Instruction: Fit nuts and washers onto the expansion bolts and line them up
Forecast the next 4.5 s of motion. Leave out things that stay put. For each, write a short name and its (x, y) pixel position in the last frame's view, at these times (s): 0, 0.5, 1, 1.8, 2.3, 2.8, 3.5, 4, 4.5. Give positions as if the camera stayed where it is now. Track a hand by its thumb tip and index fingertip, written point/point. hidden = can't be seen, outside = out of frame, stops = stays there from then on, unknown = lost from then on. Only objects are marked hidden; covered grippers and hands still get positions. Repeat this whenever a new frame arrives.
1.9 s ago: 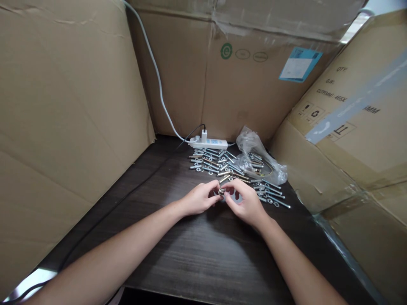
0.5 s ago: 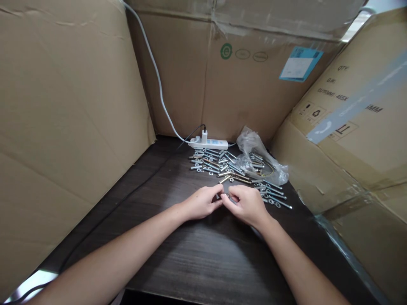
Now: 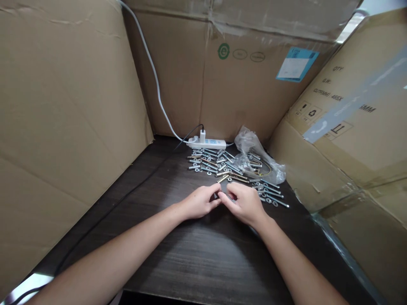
brass expansion bolt with nut: (218, 195) (222, 195) (222, 193) (224, 183) (254, 158) (257, 158) hidden hidden hidden
left hand: (223, 201)/(220, 200) (223, 200)/(222, 200) (225, 200)/(222, 200) (220, 192)/(219, 196) (217, 192)/(220, 195) (210, 191)/(217, 191) (213, 193)/(223, 189) (211, 182)/(212, 184) (209, 177)/(207, 179)
right hand: (222, 195)/(233, 201) (225, 198)/(230, 200) (225, 192)/(235, 200) (228, 183)/(226, 186) (255, 164)/(254, 162) (261, 163)/(258, 159) (242, 182)/(240, 182) (238, 184)/(236, 182) (234, 188)/(231, 186)

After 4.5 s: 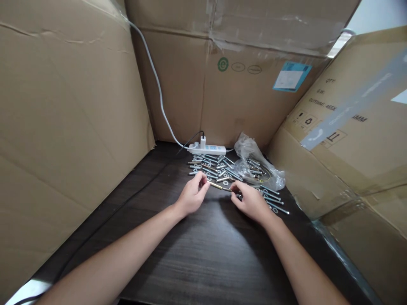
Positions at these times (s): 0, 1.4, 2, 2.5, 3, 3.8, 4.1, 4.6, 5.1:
brass expansion bolt: (217, 186) (220, 195) (219, 196) (215, 191) (216, 193) (217, 193) (216, 193) (218, 196) (223, 204)
flat silver washer: (226, 182) (226, 182) (226, 182) (226, 182) (226, 182) (225, 186) stops
left hand: (209, 183)/(207, 185) (219, 208)/(227, 181) (218, 211)/(223, 185) (213, 204)/(220, 179) (213, 206)/(221, 181) (214, 207)/(222, 182) (214, 207)/(222, 182) (215, 209)/(224, 183) (220, 218)/(231, 190)
right hand: (234, 194)/(231, 192) (219, 196)/(216, 193) (217, 200)/(215, 199) (246, 188)/(241, 188) (242, 195)/(241, 195) (229, 193)/(226, 189) (238, 191)/(234, 186) (226, 193)/(227, 192) (230, 187)/(226, 189)

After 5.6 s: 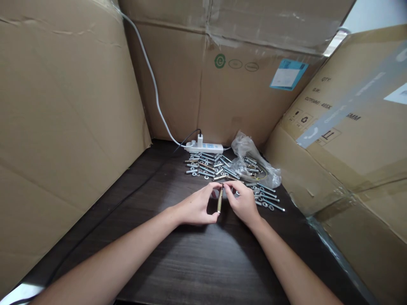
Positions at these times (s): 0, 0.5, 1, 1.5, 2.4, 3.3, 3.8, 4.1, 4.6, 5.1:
right hand: (226, 187)/(221, 186) (225, 191)/(220, 189) (223, 192)/(220, 192) (236, 184)/(233, 183) (233, 185)/(234, 186) (228, 184)/(227, 188) (227, 184)/(227, 186) (224, 186)/(221, 184) (222, 187)/(217, 186) (231, 189)/(229, 187)

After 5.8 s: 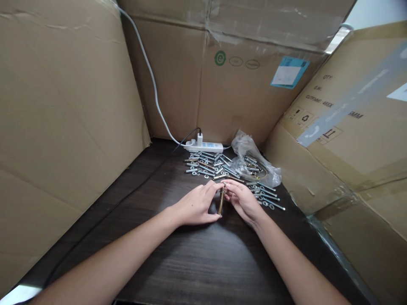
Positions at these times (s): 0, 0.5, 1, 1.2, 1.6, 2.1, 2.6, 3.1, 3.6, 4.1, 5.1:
brass expansion bolt: (221, 202) (223, 200) (220, 203) (219, 202) (219, 203) (220, 203) (221, 199) (223, 192) (221, 190) (222, 188) (222, 191)
small hex nut: (225, 186) (226, 185) hidden hidden hidden (223, 190) (225, 184) (229, 181) (232, 182) (233, 184) (234, 190)
left hand: (220, 217)/(227, 188) (221, 215)/(228, 190) (218, 216)/(227, 187) (216, 215)/(228, 186) (216, 214)/(228, 187) (217, 215)/(229, 187) (217, 210)/(224, 188) (220, 200)/(219, 207) (218, 197)/(214, 202) stops
right hand: (226, 185)/(222, 183) (227, 185)/(223, 182) (224, 190)/(219, 188) (223, 191)/(219, 188) (223, 191)/(219, 189) (224, 192)/(218, 190) (225, 188)/(223, 185) (232, 182)/(230, 178) (228, 188)/(234, 185) (234, 189)/(232, 185) (236, 191)/(235, 192)

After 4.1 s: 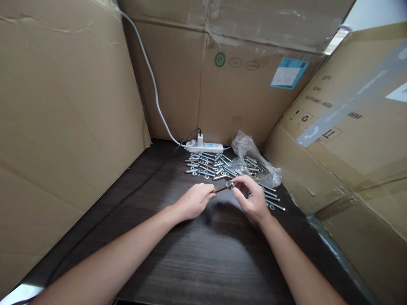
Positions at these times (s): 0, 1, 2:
right hand: (234, 189)/(232, 185) (236, 191)/(235, 192) (234, 181)/(236, 193)

